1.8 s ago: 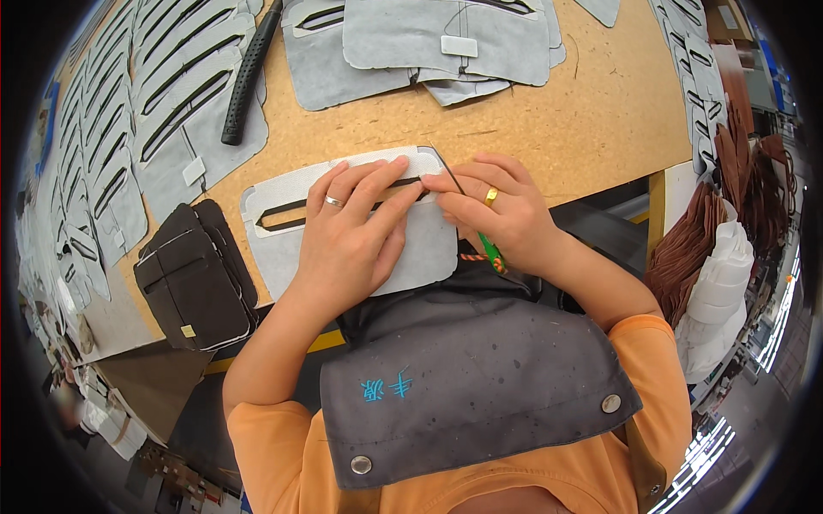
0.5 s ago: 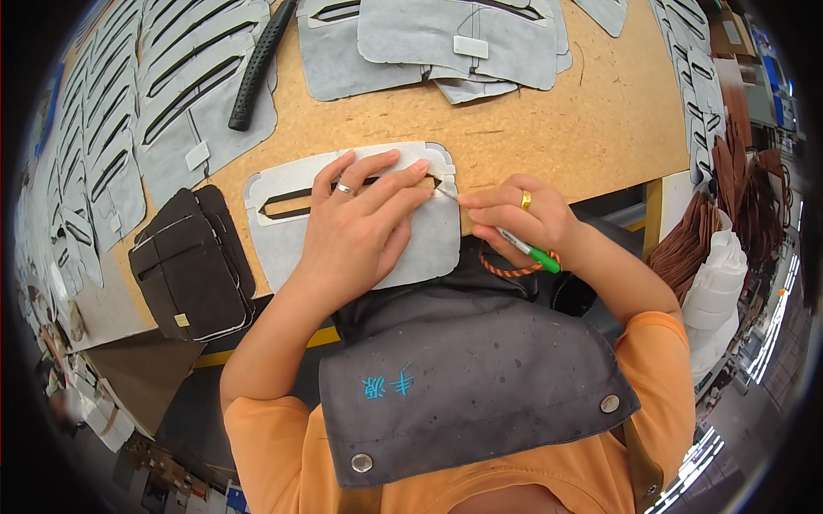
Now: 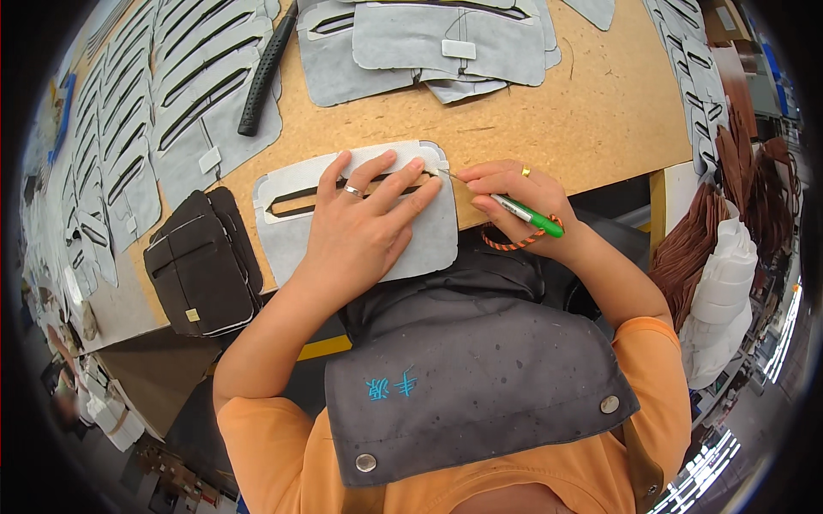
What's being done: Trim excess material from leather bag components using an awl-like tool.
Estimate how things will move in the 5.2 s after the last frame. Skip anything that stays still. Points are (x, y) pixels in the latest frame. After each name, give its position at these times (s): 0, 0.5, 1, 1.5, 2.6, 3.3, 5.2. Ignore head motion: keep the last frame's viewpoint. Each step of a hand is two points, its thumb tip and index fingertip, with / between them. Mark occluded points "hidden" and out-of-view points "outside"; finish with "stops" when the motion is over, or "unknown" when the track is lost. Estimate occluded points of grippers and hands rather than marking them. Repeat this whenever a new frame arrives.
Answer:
green-capped awl with orange cord: (511, 206) (566, 167) (505, 161) (487, 140) (503, 220) (508, 207) (476, 137)
slotted leather panel, grey back and black front: (356, 216) (392, 182) (310, 142) (337, 172) (338, 173) stops
left hand: (390, 221)/(425, 182) (325, 174)/(323, 171) (360, 229)/(369, 218) (397, 223)/(406, 206) (396, 221)/(412, 199) (398, 229)/(417, 198) (392, 223)/(416, 199)
right hand: (473, 204)/(476, 191) (523, 166)/(509, 134) (467, 167)/(452, 143) (451, 158)/(447, 166) (464, 224)/(469, 213) (465, 205)/(462, 195) (440, 168)/(441, 171)

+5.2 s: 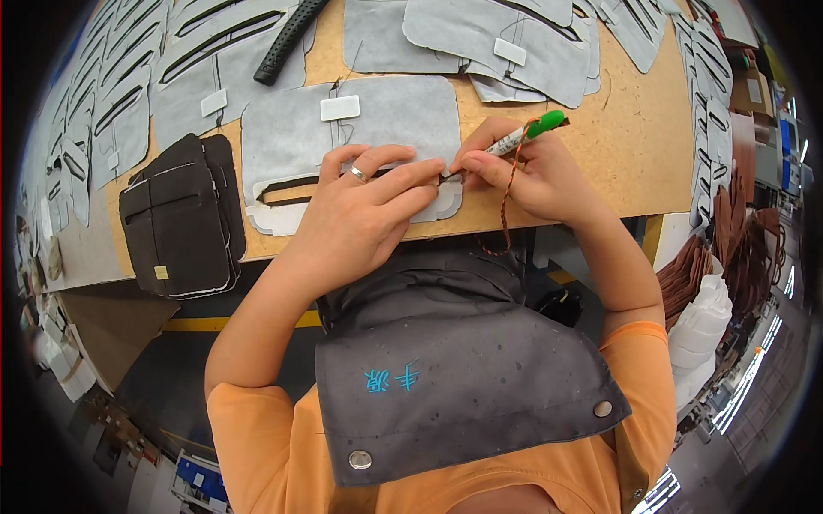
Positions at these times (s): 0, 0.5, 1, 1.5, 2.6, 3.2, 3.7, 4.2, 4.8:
green-capped awl with orange cord: (507, 143) (520, 224) (522, 210) (525, 249) (520, 149) (496, 78) (479, 172) (549, 199) (518, 145)
slotted leather panel, grey back and black front: (352, 152) (351, 151) (352, 151) (377, 184) (360, 173) (164, 224) stops
slotted leather panel, grey back and black front: (498, 39) (498, 39) (498, 39) (498, 39) (498, 39) (499, 32) (444, 71) (373, 187) (361, 201)
left hand: (397, 210)/(429, 190) (396, 207)/(424, 191) (394, 213)/(437, 183) (316, 237)/(303, 178) (234, 136)/(247, 146) (100, 223)/(96, 213) (112, 196)/(109, 166) (419, 211)/(436, 194) (420, 219)/(436, 202)
right hand: (463, 165)/(461, 168) (476, 225)/(485, 219) (478, 203)/(484, 196) (476, 239)/(485, 226) (488, 133)/(492, 123) (482, 64)/(486, 48) (444, 141)/(447, 133) (508, 180)/(499, 142) (481, 148)/(473, 162)

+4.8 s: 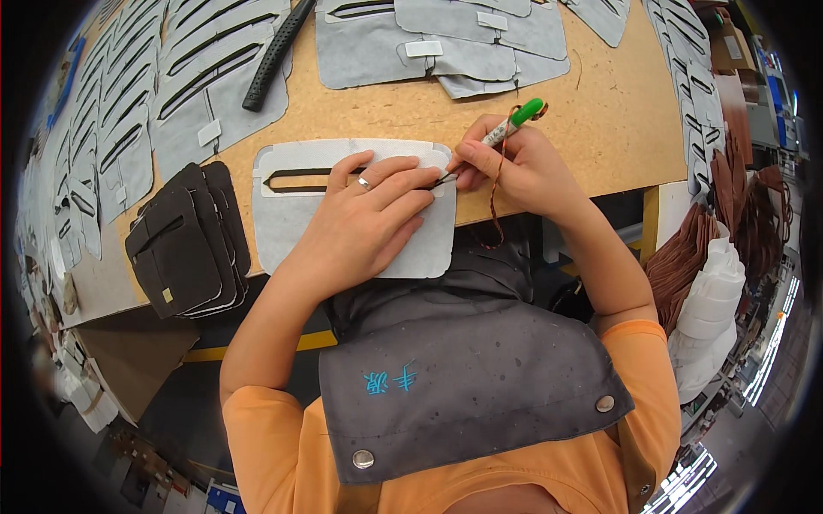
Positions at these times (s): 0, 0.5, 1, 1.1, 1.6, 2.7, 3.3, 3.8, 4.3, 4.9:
green-capped awl with orange cord: (495, 136) (511, 220) (507, 229) (505, 230) hidden (511, 210) (519, 200) (523, 189) (538, 152) (497, 136)
slotted leather panel, grey back and black front: (354, 209) (353, 209) (354, 209) (354, 209) (353, 211) (354, 212) (354, 212) (370, 225) (359, 146) (358, 148)
left hand: (412, 221)/(425, 202) (409, 219)/(421, 205) (402, 214)/(422, 194) (399, 216)/(423, 195) (394, 222)/(425, 197) (400, 225)/(435, 188) (397, 223)/(434, 183) (363, 179)/(363, 147) (340, 240)/(351, 245) (414, 209)/(429, 195)
right hand: (459, 144)/(456, 160) (467, 219)/(472, 211) stops

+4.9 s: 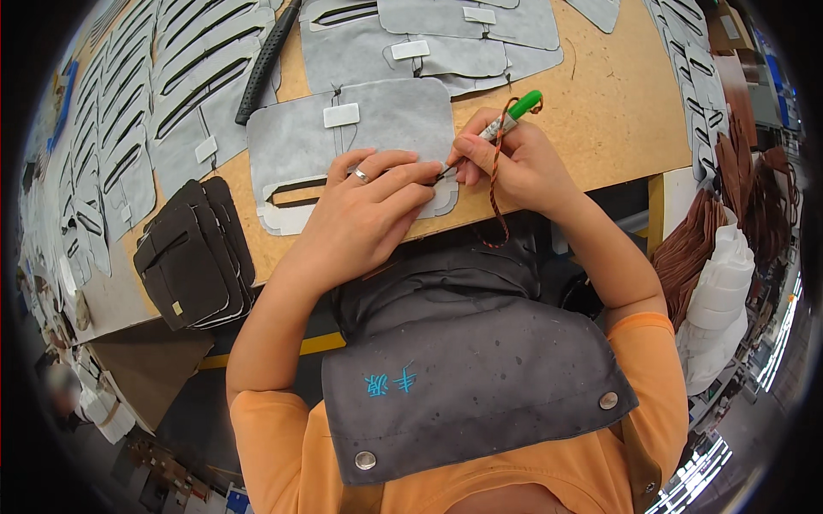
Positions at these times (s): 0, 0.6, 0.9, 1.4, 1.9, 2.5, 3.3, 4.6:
green-capped awl with orange cord: (490, 132) (520, 226) (514, 222) (518, 212) (508, 211) (544, 171) (576, 182) (518, 115)
slotted leather panel, grey back and black front: (352, 154) (351, 155) (351, 156) (352, 156) (353, 158) (355, 159) (374, 202) (375, 157)
left hand: (412, 211)/(426, 196) (405, 205)/(424, 188) (407, 213)/(428, 196) (408, 214)/(431, 188) (407, 215)/(434, 186) (406, 213)/(435, 183) (256, 225)/(252, 204) (264, 127)/(270, 137)
right hand: (460, 139)/(458, 151) (476, 226)/(479, 219) (478, 215)/(478, 208) (479, 207)/(481, 197) (470, 207)/(470, 196) (491, 171)/(486, 164) (507, 187)/(521, 177) (481, 102)/(483, 102)

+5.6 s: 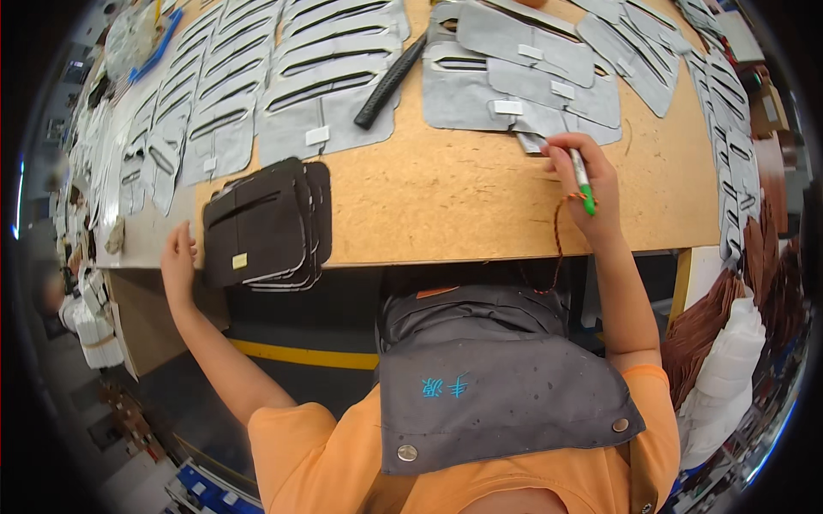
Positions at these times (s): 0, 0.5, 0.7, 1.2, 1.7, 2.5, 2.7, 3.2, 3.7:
green-capped awl with orange cord: (577, 167) (561, 112) (590, 86) (541, 226) (572, 204) (562, 239) (544, 282) (556, 269) (555, 270)
slotted leather panel, grey back and black front: (553, 87) (552, 88) (523, 39) (441, 201) (434, 232) stops
left hand: (175, 226)/(180, 225) (362, 201)/(362, 184) (410, 216)/(416, 197) (430, 202)/(438, 175) (462, 244)/(477, 230) (468, 244)/(487, 235) (467, 242)/(485, 234) (463, 245)/(488, 233) (457, 249)/(489, 229)
right hand: (554, 150)/(552, 141) (551, 102)/(553, 92) (574, 77)/(574, 70) (512, 212)/(496, 181) (541, 203)/(527, 206) (522, 244)/(525, 240) (527, 274)/(530, 268) (528, 257)/(527, 250) (529, 257)/(528, 251)

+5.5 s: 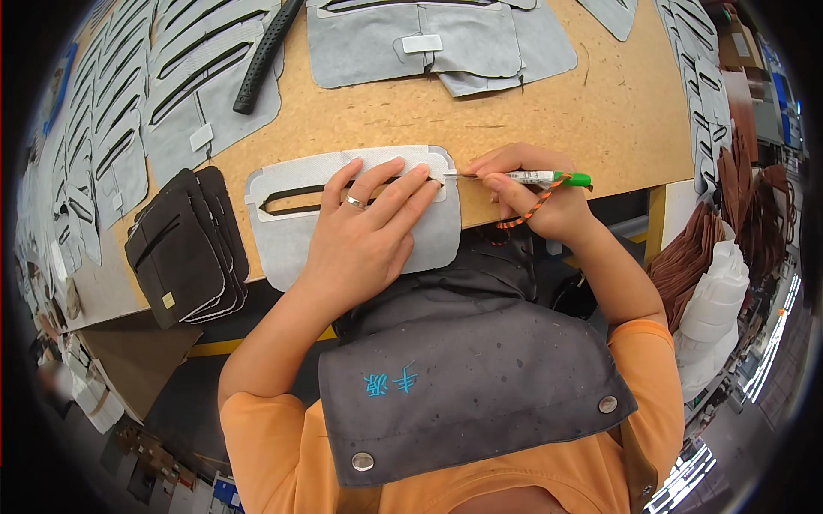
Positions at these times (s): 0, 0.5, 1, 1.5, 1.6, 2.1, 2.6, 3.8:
green-capped awl with orange cord: (530, 177) (526, 184) (524, 185) (524, 182) (529, 168) (544, 155) (444, 176) (505, 119)
slotted leather panel, grey back and black front: (354, 217) (352, 216) (352, 216) (355, 214) (363, 214) (367, 197) (363, 201) (369, 193)
left hand: (390, 228)/(432, 190) (382, 212)/(399, 167) (403, 228)/(402, 171) (344, 176)/(342, 141) (340, 176)/(334, 151) (323, 154)/(320, 120) (355, 166)/(374, 128) (342, 162)/(341, 125)
right hand: (488, 177)/(476, 174) (483, 186)/(475, 179) (479, 188)/(475, 180) (484, 184)/(476, 176) (488, 170)/(482, 169) (493, 135)/(484, 122) (437, 183)/(413, 150) (466, 113)/(468, 94)

